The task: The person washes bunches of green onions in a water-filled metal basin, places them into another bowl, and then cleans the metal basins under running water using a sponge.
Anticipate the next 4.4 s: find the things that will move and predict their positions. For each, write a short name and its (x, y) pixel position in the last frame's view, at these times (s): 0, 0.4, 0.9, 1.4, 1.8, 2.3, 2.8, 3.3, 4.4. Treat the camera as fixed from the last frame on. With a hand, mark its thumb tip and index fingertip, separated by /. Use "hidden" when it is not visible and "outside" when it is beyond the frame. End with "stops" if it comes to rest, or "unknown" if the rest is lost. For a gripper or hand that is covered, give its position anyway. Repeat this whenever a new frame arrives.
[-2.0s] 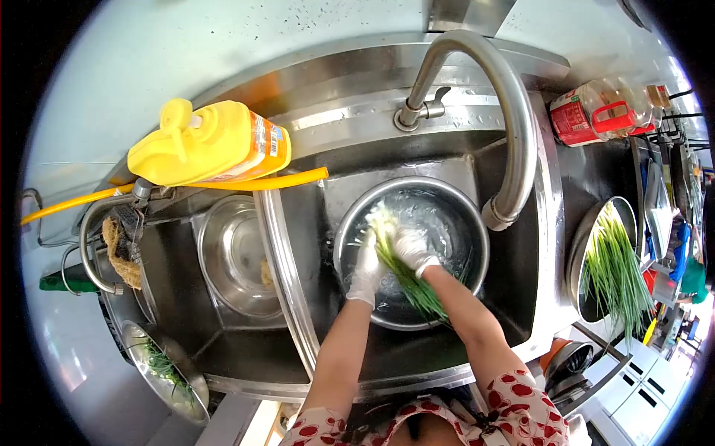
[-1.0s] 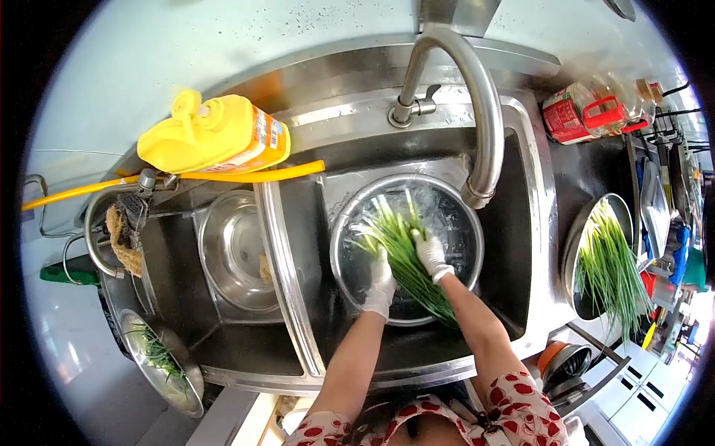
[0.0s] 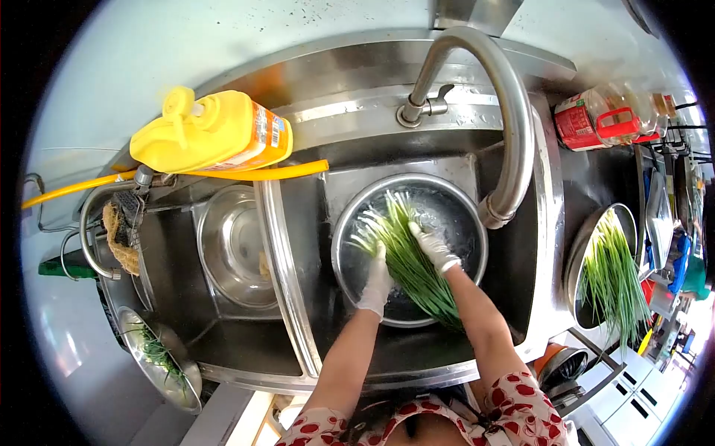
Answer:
bunch of green onions: (407, 261) (410, 255) (411, 259) (414, 257) (410, 263) (394, 224) (399, 229) (399, 241) (406, 243)
left hand: (380, 240)/(392, 242) (395, 234)/(398, 230) (392, 240)/(394, 245) (392, 248)/(397, 245) (408, 255)/(401, 250) (393, 249)/(348, 236) (408, 290)/(401, 276) (391, 221)/(389, 215) (423, 244)/(419, 230)
right hand: (408, 227)/(411, 222) (403, 230)/(406, 225) (408, 226)/(415, 214) (422, 232)/(418, 226) (409, 257)/(408, 253) (417, 247)/(450, 205) (427, 264)/(432, 245) (403, 225)/(406, 211) (399, 254)/(402, 245)

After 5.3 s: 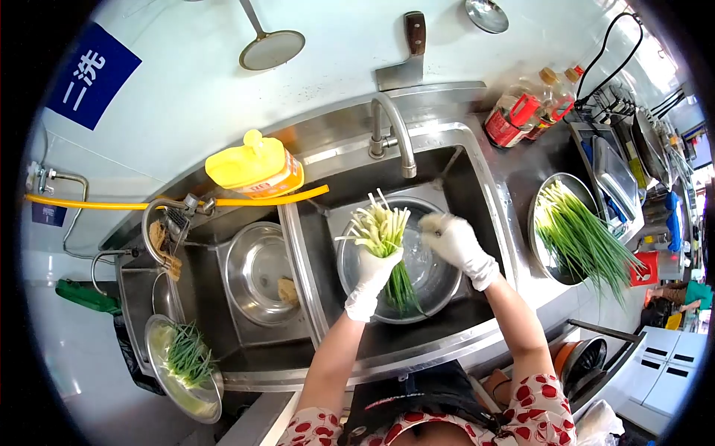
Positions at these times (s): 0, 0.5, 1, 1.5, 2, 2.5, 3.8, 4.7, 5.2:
bunch of green onions: (388, 248) (404, 243) (397, 243) (396, 247) (376, 238) (325, 267) (189, 362) stops
bunch of green onions: (579, 234) (579, 234) (579, 234) (579, 234) (579, 234) (579, 234) (579, 234) (578, 239) (567, 243)
left hand: (401, 249)/(389, 226) (421, 253)/(413, 236) (412, 256)/(402, 236) (409, 261)/(402, 243) (396, 259)/(386, 235) (314, 255)/(297, 249) (159, 419)/(152, 407) (563, 264)/(560, 248) (555, 225)/(548, 226)
right hand: (424, 238)/(420, 221) (439, 244)/(443, 232) (467, 197)/(472, 188) (433, 246)/(432, 242) (469, 198)/(460, 195) (426, 297)/(433, 226) (191, 407)/(173, 378) (572, 227)/(590, 197) (574, 224)/(569, 205)

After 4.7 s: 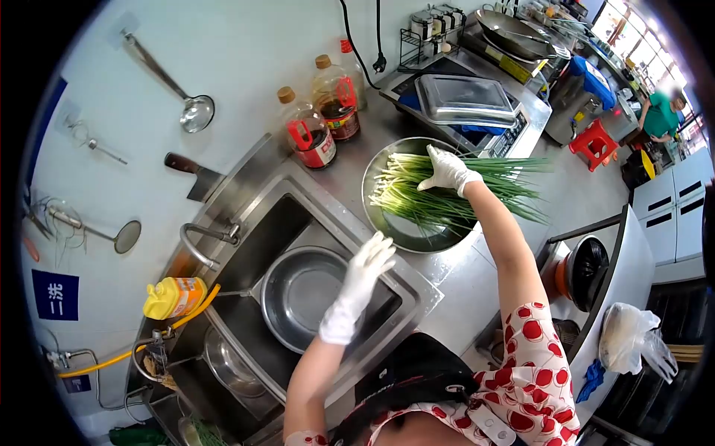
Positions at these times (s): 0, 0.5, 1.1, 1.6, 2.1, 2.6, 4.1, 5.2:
bunch of green onions: (445, 192) (442, 199) (435, 181) (276, 269) (327, 298) (323, 305) (330, 306) (321, 306)
left hand: (381, 251)/(382, 234) (413, 196)/(415, 198) (411, 167)/(426, 164) (250, 271)/(269, 249) (308, 303)/(309, 301) (299, 306)/(306, 306) (308, 309)/(317, 309) (301, 309)/(312, 309)
right hand: (422, 190)/(430, 145) (417, 187)/(414, 169) (420, 167)/(423, 165) (256, 272)/(267, 243) (307, 298)/(306, 281) (296, 296)/(301, 280) (308, 293)/(318, 286) (305, 298)/(317, 294)

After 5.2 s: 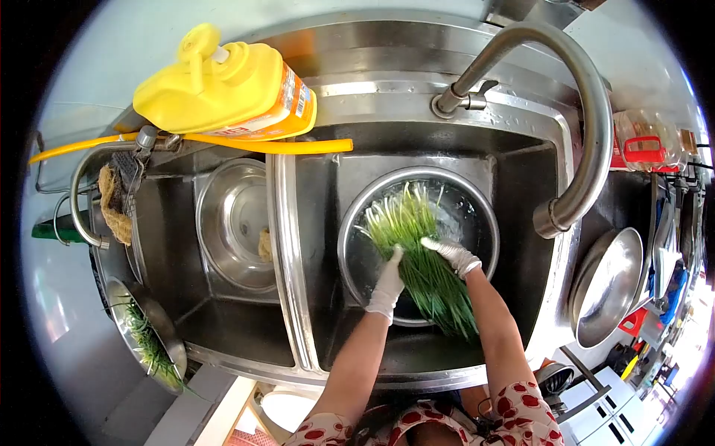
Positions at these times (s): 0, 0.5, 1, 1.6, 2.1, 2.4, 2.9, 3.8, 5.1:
left hand: (402, 249)/(403, 249) (372, 224)/(385, 224) (373, 223)/(389, 220) (384, 220)/(390, 213) (366, 208)/(394, 207) (374, 211)/(393, 206) (382, 211)/(391, 205) (398, 237)/(410, 234) (411, 245)/(392, 239)
right hand: (421, 242)/(423, 238) (424, 191)/(416, 193) (415, 205)/(427, 198) (429, 210)/(445, 195) (390, 198)/(392, 194) (415, 198)/(418, 198) (405, 211)/(415, 198) (399, 256)/(420, 231) (430, 235)/(433, 225)

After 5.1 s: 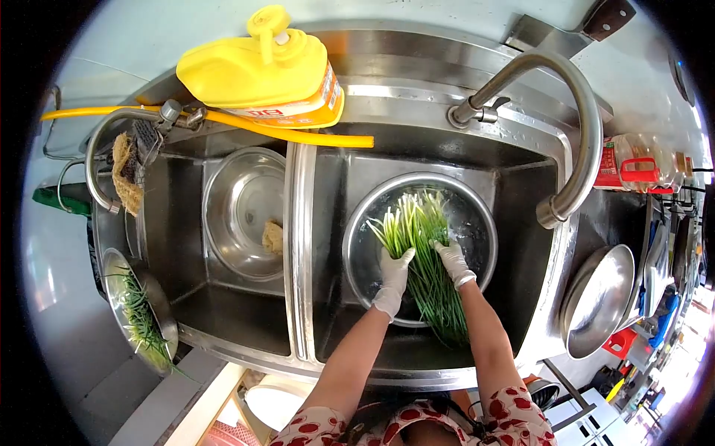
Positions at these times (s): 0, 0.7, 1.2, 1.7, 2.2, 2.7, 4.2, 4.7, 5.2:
bunch of green onions: (425, 259) (415, 266) (423, 233) (412, 225) (413, 236) (409, 252) (439, 259) (448, 288) (451, 291)
left hand: (414, 247)/(396, 240) (407, 252)/(417, 253) (420, 244)/(396, 226) (406, 284)/(408, 262) (412, 228)/(394, 205) (411, 230)/(397, 243) (393, 405)/(391, 375) outside/(405, 442) outside
right hand: (432, 239)/(435, 230) (411, 257)/(430, 238) (439, 240)/(470, 213) (411, 270)/(438, 236) (421, 225)/(431, 201) (410, 237)/(426, 230) (427, 413)/(451, 373) outside/(458, 421) outside

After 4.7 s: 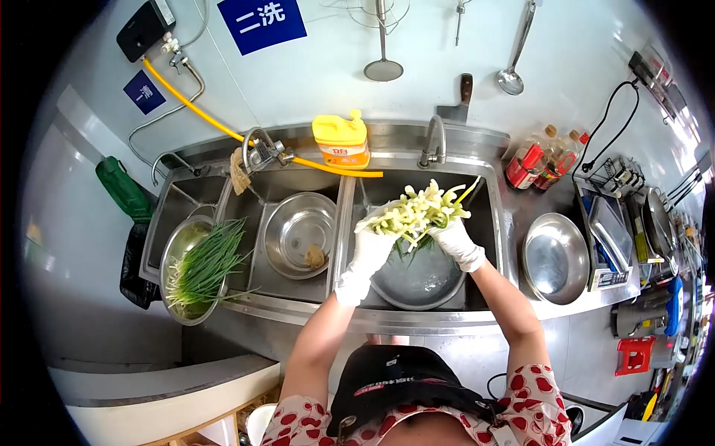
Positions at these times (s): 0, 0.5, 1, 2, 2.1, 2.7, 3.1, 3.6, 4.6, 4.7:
bunch of green onions: (419, 215) (417, 204) (378, 186) (198, 268) (187, 265) (211, 253) stops
left hand: (404, 227)/(398, 204) (401, 221)/(395, 196) (347, 199)/(336, 186) (162, 279)/(164, 278) (151, 275)/(148, 267) (325, 239)/(334, 227) (413, 269)/(411, 251) (396, 279)/(387, 273) (373, 270)/(376, 273) (376, 268)/(378, 270)
right hand: (416, 226)/(417, 201) (417, 217)/(418, 196) (350, 201)/(347, 185) (171, 264)/(173, 246) (150, 256)/(152, 240) (352, 208)/(356, 210) (525, 267)/(514, 274) (447, 283)/(444, 288) (447, 281)/(444, 281) (451, 278)/(445, 283)

